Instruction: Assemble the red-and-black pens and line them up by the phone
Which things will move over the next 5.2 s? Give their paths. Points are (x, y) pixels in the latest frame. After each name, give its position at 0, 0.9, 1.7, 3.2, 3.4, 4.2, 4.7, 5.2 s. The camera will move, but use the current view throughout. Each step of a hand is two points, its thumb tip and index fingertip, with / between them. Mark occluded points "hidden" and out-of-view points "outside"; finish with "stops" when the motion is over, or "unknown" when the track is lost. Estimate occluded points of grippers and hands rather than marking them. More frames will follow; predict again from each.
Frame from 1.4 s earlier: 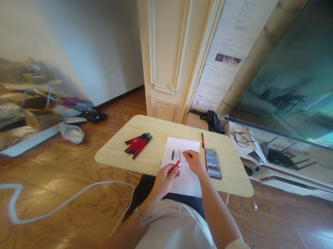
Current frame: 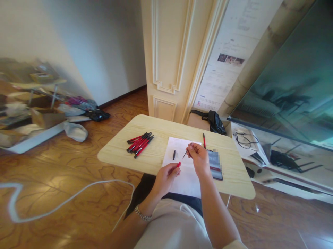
thin ink refill: (185, 154) (181, 161) (181, 158) (182, 157) (182, 157) (178, 158) (176, 159) (180, 155)
black pen grip tip: (174, 154) (174, 154) (174, 154) (174, 154) (174, 154) (174, 154) (175, 153) (186, 145)
right hand: (190, 147)/(189, 146) (183, 157)/(181, 159) (181, 160)/(180, 158) (189, 147)/(187, 147) (188, 147)/(187, 147) (180, 154)/(179, 153) (175, 151)/(177, 153) (191, 140)/(190, 140)

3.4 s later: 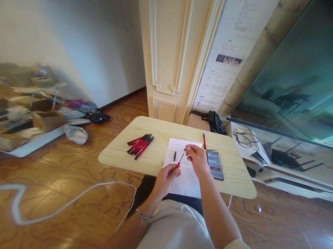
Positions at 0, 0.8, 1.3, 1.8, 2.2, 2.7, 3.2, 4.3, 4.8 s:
red pen barrel (pen body): (177, 166) (176, 166) (174, 165) (176, 166) (176, 166) (176, 166) (177, 167) (179, 177) (177, 172)
black pen grip tip: (175, 156) (175, 156) (175, 153) (186, 146) (185, 148) (183, 150) (180, 159) (182, 162) (181, 163)
left hand: (179, 170)/(181, 167) (178, 169)/(179, 167) (176, 168)/(178, 166) (178, 170)/(180, 168) (178, 170)/(180, 168) (178, 170)/(180, 168) (179, 170)/(181, 169) (180, 173)/(183, 178) (181, 172)/(180, 173)
right hand: (188, 148)/(186, 147) (181, 155)/(179, 154) (175, 152)/(178, 154) (191, 140)/(190, 141) (188, 142)/(188, 142) (186, 145)/(186, 145) (183, 154)/(183, 153) (184, 158)/(181, 157) (182, 158)/(181, 160)

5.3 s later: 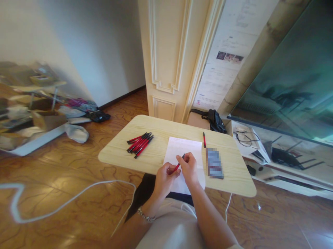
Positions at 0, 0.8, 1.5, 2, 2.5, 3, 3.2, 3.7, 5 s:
red pen barrel (pen body): (176, 168) (177, 169) (178, 169) (178, 168) (179, 168) (178, 168) (179, 168) (174, 163) (204, 157)
left hand: (180, 171)/(177, 172) (181, 171)/(179, 172) (181, 170)/(181, 170) (180, 169)/(181, 169) (181, 170)/(182, 170) (181, 170)/(181, 170) (181, 171)/(182, 170) (177, 163)/(176, 160) (177, 165)/(175, 160)
right hand: (179, 156)/(182, 159) (182, 156)/(183, 160) (186, 155)/(181, 154) (185, 155)/(181, 155) (186, 155)/(182, 155) (185, 156)/(181, 157) (185, 155)/(180, 157) (188, 157)/(183, 158) (216, 148)/(209, 152)

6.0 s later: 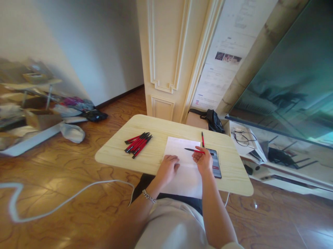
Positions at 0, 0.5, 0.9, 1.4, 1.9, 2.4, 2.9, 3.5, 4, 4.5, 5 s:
red pen barrel (pen body): (197, 151) (198, 152) (198, 152) (198, 152) (202, 149) (206, 152) (207, 150) (188, 152) (184, 157) (188, 156) (209, 138)
left hand: (179, 165)/(182, 161) (179, 164)/(182, 161) (179, 164)/(182, 161) (179, 164)/(182, 161) (179, 164)/(182, 161) (178, 165)/(182, 161) (178, 165)/(182, 161) (184, 158)/(187, 156) (184, 154)/(185, 155) (188, 152)/(189, 155) (183, 158)/(183, 156)
right hand: (203, 148)/(198, 148) (192, 150)/(191, 152) (191, 151)/(191, 153) (191, 152)/(190, 154) (196, 146)/(194, 149) (219, 147)/(206, 153) (217, 145)/(208, 145) (199, 151)/(197, 150) (187, 162)/(186, 161) (189, 159)/(188, 159) (209, 138)/(209, 139)

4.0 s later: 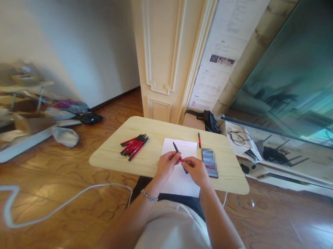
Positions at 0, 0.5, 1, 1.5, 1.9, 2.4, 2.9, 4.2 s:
red pen barrel (pen body): (181, 158) (184, 156) (205, 138) (202, 141) stops
left hand: (180, 154)/(181, 156) (184, 152)/(186, 156) (179, 159)/(180, 157) (177, 162)/(178, 160) (177, 164)/(178, 161) (177, 164)/(178, 161) (157, 157)/(158, 155) (145, 156)/(144, 158)
right hand: (184, 163)/(183, 162) (186, 160)/(184, 159) (205, 139)/(205, 140) (201, 141)/(204, 143) (201, 141)/(203, 143) (201, 142)/(202, 143) (189, 149)/(188, 148) (179, 160)/(178, 156)

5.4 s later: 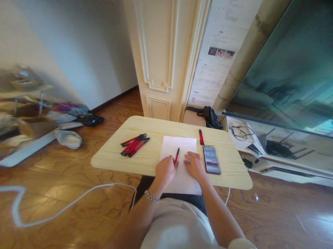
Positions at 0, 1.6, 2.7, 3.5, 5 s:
red-and-black pen: (177, 156) (173, 160) (176, 161) (176, 167) (175, 174)
left hand: (178, 161)/(174, 163) (167, 161)/(167, 163) (179, 163)/(180, 166) (179, 164)/(180, 167) (179, 166)/(180, 167)
right hand: (187, 161)/(184, 156) (174, 153)/(179, 152) (179, 147)/(175, 152) (183, 149)/(177, 149) (179, 152)/(176, 154)

